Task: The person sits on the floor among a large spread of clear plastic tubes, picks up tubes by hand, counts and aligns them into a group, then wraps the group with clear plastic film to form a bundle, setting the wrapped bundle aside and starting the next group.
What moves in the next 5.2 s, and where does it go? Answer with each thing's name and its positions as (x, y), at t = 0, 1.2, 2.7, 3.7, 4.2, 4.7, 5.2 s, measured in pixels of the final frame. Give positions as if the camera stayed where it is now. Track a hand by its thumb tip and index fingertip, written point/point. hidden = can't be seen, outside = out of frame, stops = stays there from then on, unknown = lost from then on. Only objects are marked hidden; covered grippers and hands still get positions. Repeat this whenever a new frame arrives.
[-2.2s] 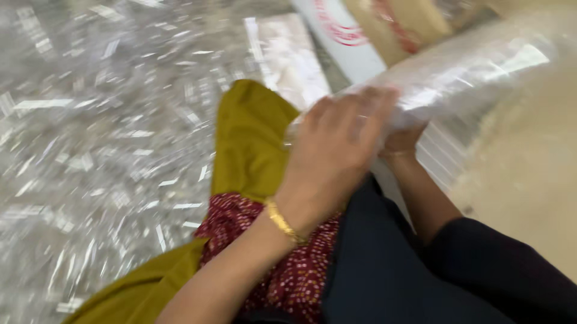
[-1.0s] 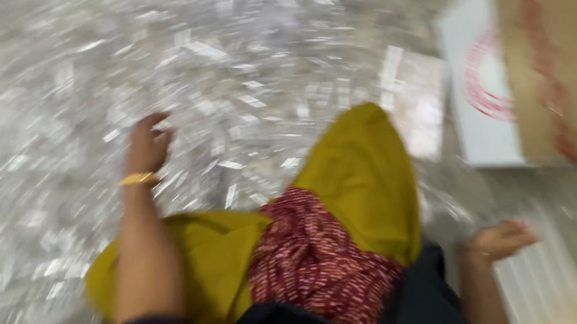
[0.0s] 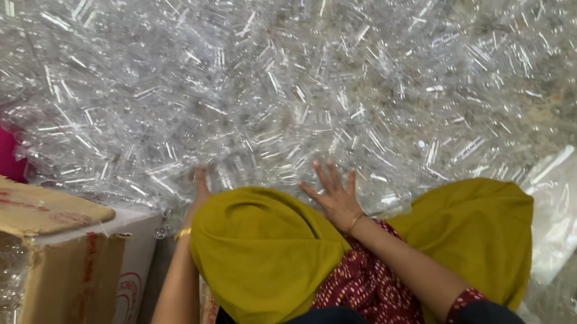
clear plastic film bag: hidden hidden hidden hidden hidden outside (433, 170)
left hand: (198, 170)/(240, 191) (317, 137)/(313, 132) (306, 119)/(305, 111) (308, 115)/(306, 107) (308, 112)/(306, 104) (312, 107)/(312, 98) (304, 133)/(306, 122)
right hand: (327, 199)/(299, 181) (483, 171)/(470, 199) (417, 162)/(429, 128) (424, 189)/(429, 185) (413, 155)/(412, 158) outside (439, 167)/(456, 131)

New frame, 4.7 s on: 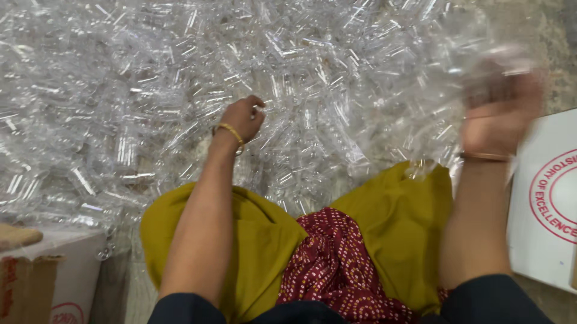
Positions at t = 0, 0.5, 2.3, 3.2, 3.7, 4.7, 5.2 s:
clear plastic film bag: (482, 90) (380, 164) hidden (435, 123) (396, 171) (295, 139) (288, 132)
left hand: (263, 112)/(263, 103) (258, 139)/(260, 128) outside (216, 130)/(220, 121) (203, 128)/(208, 114) (223, 130)/(212, 88) (228, 156)/(221, 105)
right hand: (534, 80)/(513, 65) (385, 159)/(396, 126) unknown

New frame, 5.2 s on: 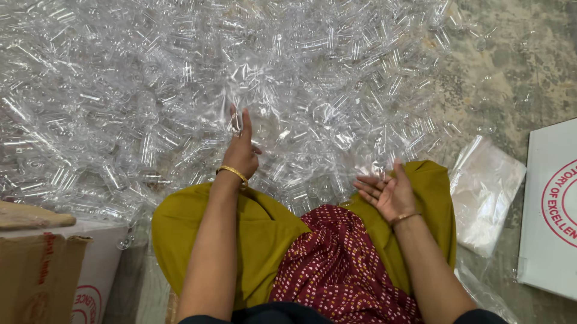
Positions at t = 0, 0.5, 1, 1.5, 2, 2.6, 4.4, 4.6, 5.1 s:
clear plastic film bag: (302, 131) (304, 148) (315, 60) (311, 138) (297, 142) (325, 140) (310, 277) (320, 261) (301, 258)
left hand: (247, 152)/(243, 105) (238, 134)/(220, 96) (317, 116)/(358, 96) (333, 203)/(344, 195) (352, 164)/(341, 148) (295, 142)/(308, 117) (301, 47)/(293, 42) (264, 114)/(260, 97) (269, 123)/(267, 103)
right hand: (395, 163)/(370, 171) (366, 187)/(360, 187) (399, 160)/(376, 156) (384, 151)/(369, 158) (360, 165)/(358, 164) (377, 161)/(394, 158) outside (328, 270)/(318, 276) (354, 209)/(346, 196)

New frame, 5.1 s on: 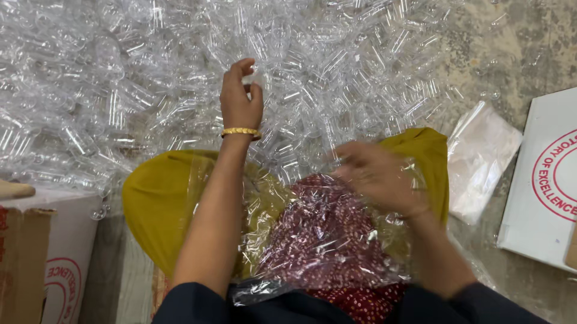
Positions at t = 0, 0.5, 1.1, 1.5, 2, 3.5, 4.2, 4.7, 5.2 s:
bunch of clear plastic tubes: (254, 76) (247, 88) (297, 121) (303, 133) (267, 122) (291, 126) (283, 134) (279, 142) (296, 139)
left hand: (254, 82)/(251, 58) (250, 91)/(245, 65) (303, 124)/(301, 101) (298, 139)/(300, 114) (264, 110)/(266, 93) (295, 126)/(286, 110) (283, 118)/(285, 110) (262, 113)/(286, 112) (296, 132)/(293, 111)
right hand: (346, 179)/(339, 166) (307, 144)/(310, 138) (323, 128)/(321, 118) (320, 130)/(320, 131) (420, 121)/(434, 108) (331, 131)/(335, 126) (561, 137)/(557, 132) (348, 122)/(340, 113) (317, 122)/(309, 115)

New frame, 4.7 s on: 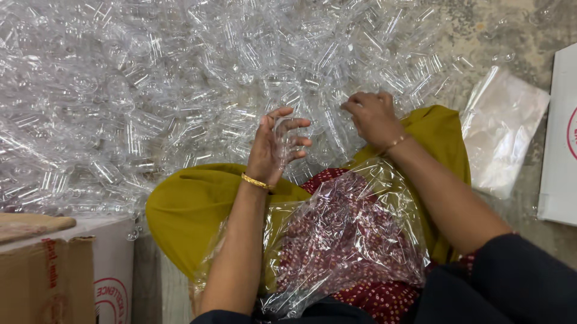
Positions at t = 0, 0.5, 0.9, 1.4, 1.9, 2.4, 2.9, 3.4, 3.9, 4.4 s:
bunch of clear plastic tubes: (285, 142) (302, 137) (292, 142) (296, 137) (280, 127) (306, 121) (302, 122) (303, 121) (306, 121) (311, 128)
left hand: (263, 117)/(288, 112) (299, 131)/(295, 110) (275, 124)/(291, 108) (282, 123)/(285, 102) (265, 119)/(253, 99) (304, 135)/(300, 108) (305, 133)/(287, 108) (308, 135)/(290, 109) (306, 136)/(293, 111) (305, 137)/(296, 113)
right hand: (353, 111)/(344, 104) (319, 117)/(310, 111) (300, 99)/(301, 84) (312, 109)/(306, 95) (302, 161)/(298, 125) (313, 103)/(325, 80) (316, 146)/(313, 141) (317, 144)/(314, 145) stops

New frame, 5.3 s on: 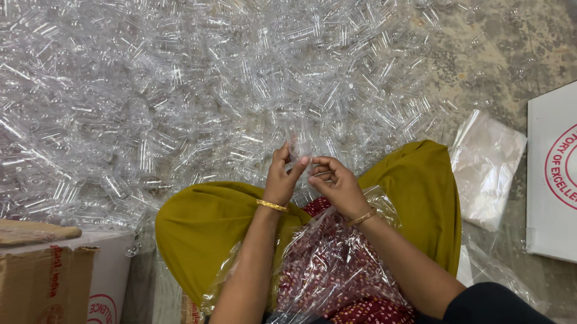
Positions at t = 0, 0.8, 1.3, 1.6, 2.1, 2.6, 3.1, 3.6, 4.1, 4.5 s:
clear plastic film bag: (316, 263) (306, 269) (337, 257) stops
bunch of clear plastic tubes: (302, 148) (298, 119) (280, 139) (293, 149) (303, 131) (304, 127) (300, 129) (298, 133) (299, 133) (303, 135)
bunch of clear plastic tubes: hidden hidden hidden hidden hidden (352, 147) (357, 133) (377, 119) (378, 118) (380, 113)
left hand: (306, 159)/(293, 138) (291, 115)/(290, 104) (273, 134)/(279, 126) (293, 174)/(287, 144) (295, 157)/(290, 124) (293, 153)/(287, 120) (289, 152)/(283, 120) (287, 157)/(283, 126) (288, 158)/(284, 127) (288, 160)/(287, 129)
right hand: (312, 180)/(313, 164) (295, 272)/(292, 269) (371, 158)/(366, 142) (385, 124)/(382, 117) (347, 134)/(347, 130) (352, 160)/(353, 134) (360, 150)/(360, 128) (368, 143)/(366, 111) (365, 146)/(372, 103) (369, 132)/(372, 98)

